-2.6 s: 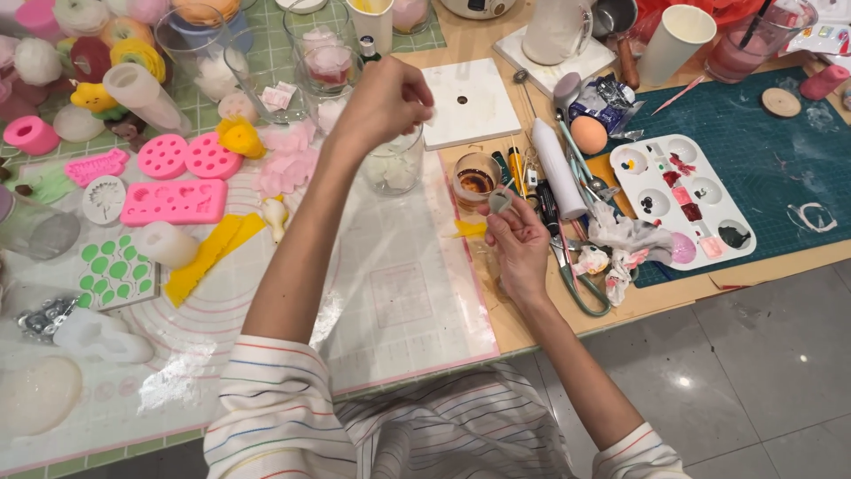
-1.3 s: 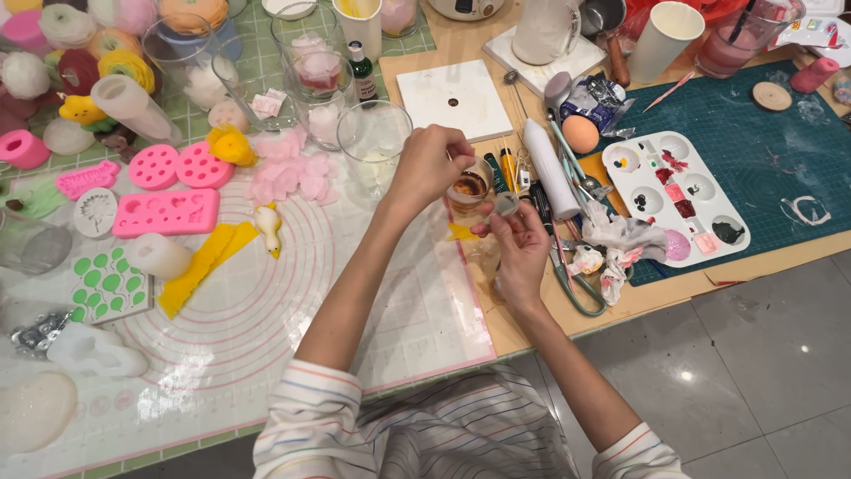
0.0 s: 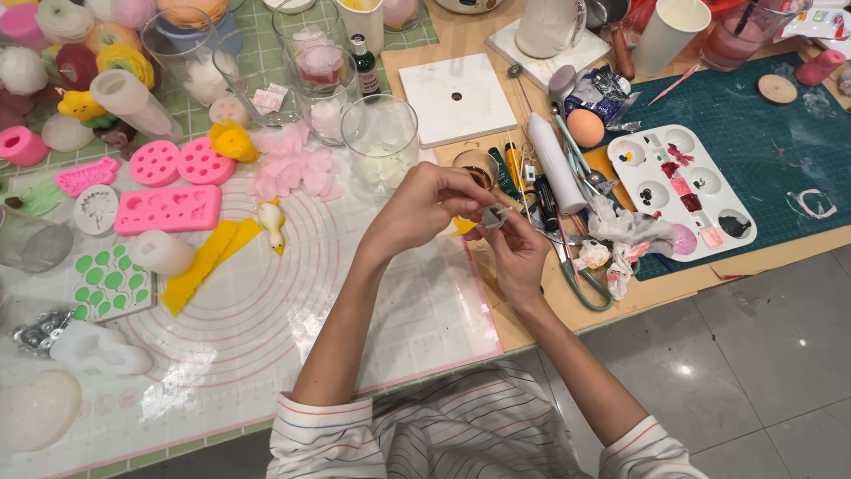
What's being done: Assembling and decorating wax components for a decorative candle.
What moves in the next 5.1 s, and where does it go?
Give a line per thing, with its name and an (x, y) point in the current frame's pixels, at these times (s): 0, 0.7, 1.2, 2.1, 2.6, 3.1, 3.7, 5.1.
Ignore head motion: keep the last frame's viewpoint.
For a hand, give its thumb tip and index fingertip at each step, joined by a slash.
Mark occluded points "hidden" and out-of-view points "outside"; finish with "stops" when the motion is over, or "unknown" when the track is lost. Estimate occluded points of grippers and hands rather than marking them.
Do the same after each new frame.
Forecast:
small pale green wax flower bud: (493, 217) (490, 220) (486, 225) (493, 214) (492, 213) (491, 213) (510, 220) (498, 223)
left hand: (473, 209)/(491, 200) (478, 218)/(490, 206) (473, 222)/(491, 209) (499, 234)/(503, 205) (502, 224)/(503, 207) (503, 225)/(503, 208) (514, 245)/(525, 194) (484, 229)/(499, 206)
right hand: (484, 224)/(484, 206) (483, 227)/(479, 210) (477, 234)/(473, 221) (494, 226)/(499, 210) (494, 225)/(500, 205) (495, 224)/(499, 205) (505, 226)/(511, 205) (491, 229)/(493, 207)

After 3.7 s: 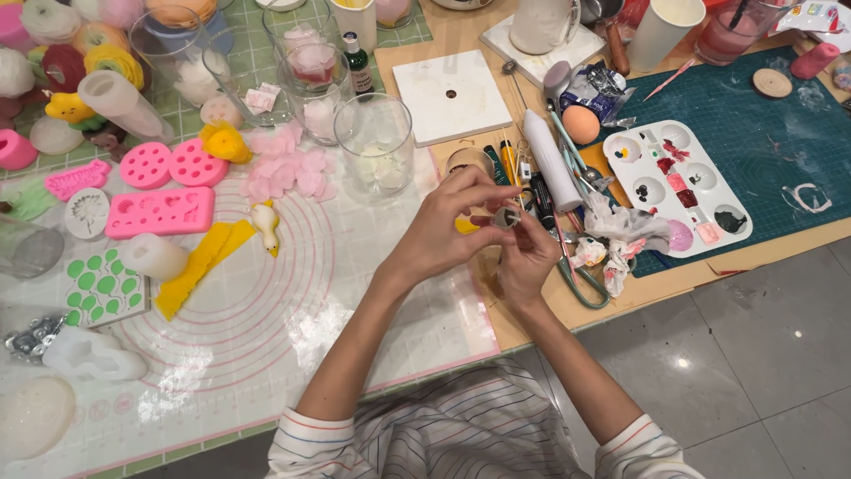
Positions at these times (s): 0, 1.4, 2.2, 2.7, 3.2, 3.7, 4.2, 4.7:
left hand: (509, 241)/(519, 190) (479, 226)/(494, 203) (495, 239)/(502, 206) (501, 240)/(505, 205) (498, 240)/(507, 206) (486, 228)/(493, 201) (495, 231)/(498, 197) (495, 225)/(499, 192)
right hand: (501, 223)/(506, 201) (486, 226)/(488, 204) (491, 226)/(502, 208) (494, 227)/(507, 212) (491, 228)/(505, 215) (492, 224)/(508, 199) stops

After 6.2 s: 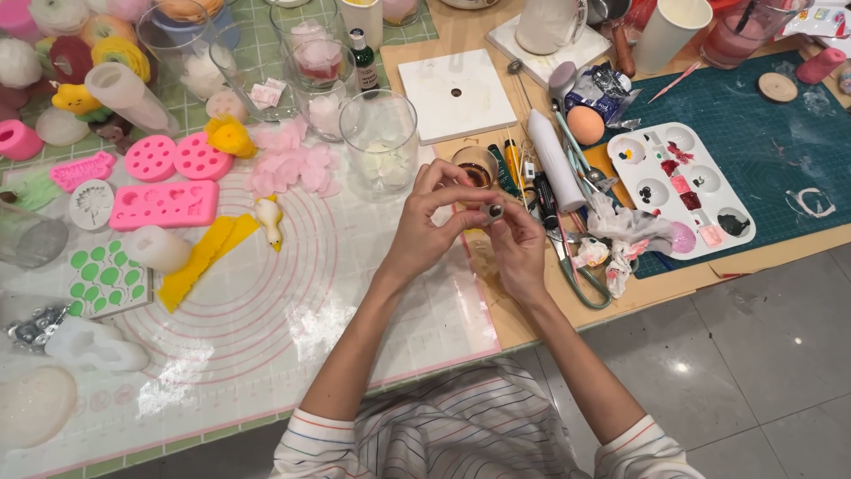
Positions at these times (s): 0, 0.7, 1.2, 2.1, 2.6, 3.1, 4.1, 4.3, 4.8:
left hand: (486, 221)/(494, 196) (486, 221)/(492, 194) (489, 224)/(494, 201) (490, 219)/(492, 196) (497, 222)/(497, 200) (484, 209)/(488, 191) (392, 137)/(394, 124) (392, 145)/(393, 128) (390, 142)/(384, 137)
right hand: (499, 221)/(490, 198) (512, 219)/(496, 202) (511, 220)/(511, 210) (510, 218)/(511, 208) (519, 213)/(512, 204) (506, 216)/(504, 194) (495, 224)/(479, 203) (497, 221)/(483, 199) (502, 219)/(488, 198)

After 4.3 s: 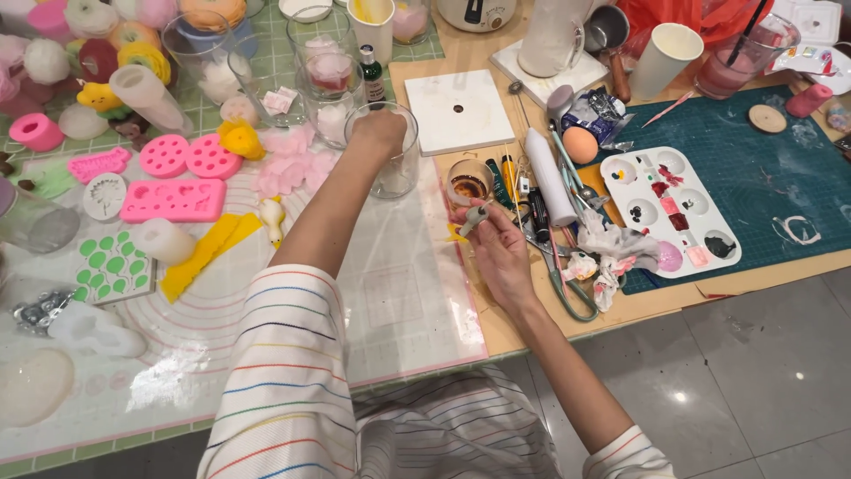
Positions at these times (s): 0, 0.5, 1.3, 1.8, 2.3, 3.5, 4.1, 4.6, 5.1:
small pale green wax flower bud: (475, 217) (478, 215) (490, 209) (516, 203) (517, 203) (507, 207) (517, 200) (497, 218) (484, 229)
thin white wax petal: hidden (386, 150) (459, 136) (460, 165) hidden (477, 176) hidden hidden (479, 212)
left hand: (391, 151)/(393, 136) (387, 147)/(381, 142) (456, 125)/(459, 126) (470, 165)/(469, 161) (458, 174)/(462, 174) (470, 176)/(470, 171) (456, 175)/(458, 170) (461, 178)/(461, 175) (471, 206)/(474, 198)
right hand: (484, 224)/(472, 203) (489, 221)/(476, 202) (501, 218)/(494, 196) (529, 209)/(514, 198) (531, 209)/(517, 198) (513, 216)/(507, 202) (523, 211)/(517, 197) (489, 227)/(495, 215) (479, 236)/(495, 214)

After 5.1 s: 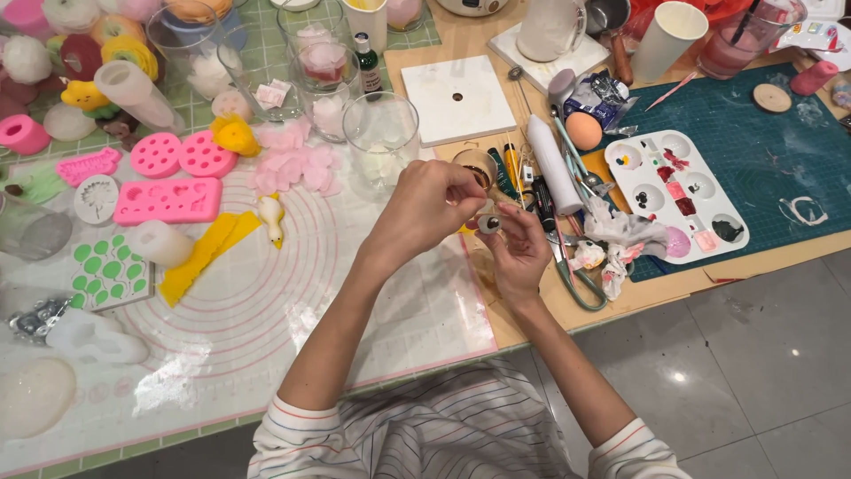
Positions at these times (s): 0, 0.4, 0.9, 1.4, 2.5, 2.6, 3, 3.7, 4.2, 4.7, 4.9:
small pale green wax flower bud: (489, 224) (486, 224) (487, 225) (490, 222) (494, 212) (494, 212) (493, 214) (479, 205) (477, 207) (488, 204) (492, 207)
left hand: (478, 202)/(481, 193) (477, 211)/(484, 203) (467, 226)/(487, 211) (476, 230)/(488, 209) (492, 216)/(486, 204) (493, 216)/(487, 204) (490, 216)/(487, 203) (475, 206)/(475, 193) (470, 207)/(476, 195) (486, 219)/(486, 189) (488, 224)/(492, 192)

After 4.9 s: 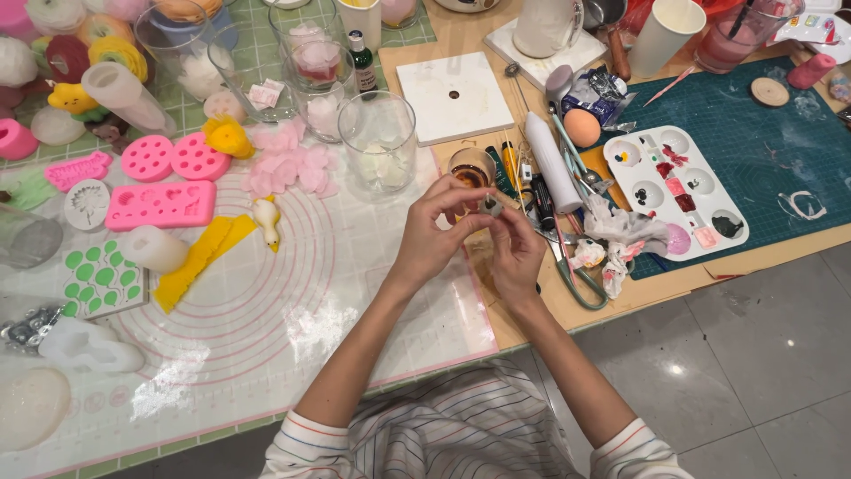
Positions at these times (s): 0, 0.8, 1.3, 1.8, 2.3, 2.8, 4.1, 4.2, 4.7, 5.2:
small pale green wax flower bud: (491, 205) (499, 216) (494, 205) (506, 199) (517, 197) (523, 194) (515, 201) (514, 203) (509, 206) (506, 207)
thin white wax petal: hidden hidden hidden hidden (389, 139) (476, 164) (489, 175) (498, 180) (505, 199) hidden
left hand: (487, 222)/(491, 190) (500, 239)/(504, 200) (385, 126)/(384, 124) (393, 181)/(379, 172) (403, 129)/(402, 125) (464, 162)/(479, 161) (485, 169)/(482, 165) (493, 173)/(491, 168) (505, 192)/(505, 191) (488, 197)/(502, 187)
right hand: (492, 221)/(491, 205) (496, 224)/(499, 209) (490, 218)/(488, 207) (503, 214)/(492, 210) (512, 211)/(505, 203) (518, 208)/(511, 197) (505, 214)/(512, 202) (503, 215)/(516, 197) (497, 217)/(507, 192) (494, 219)/(497, 200)

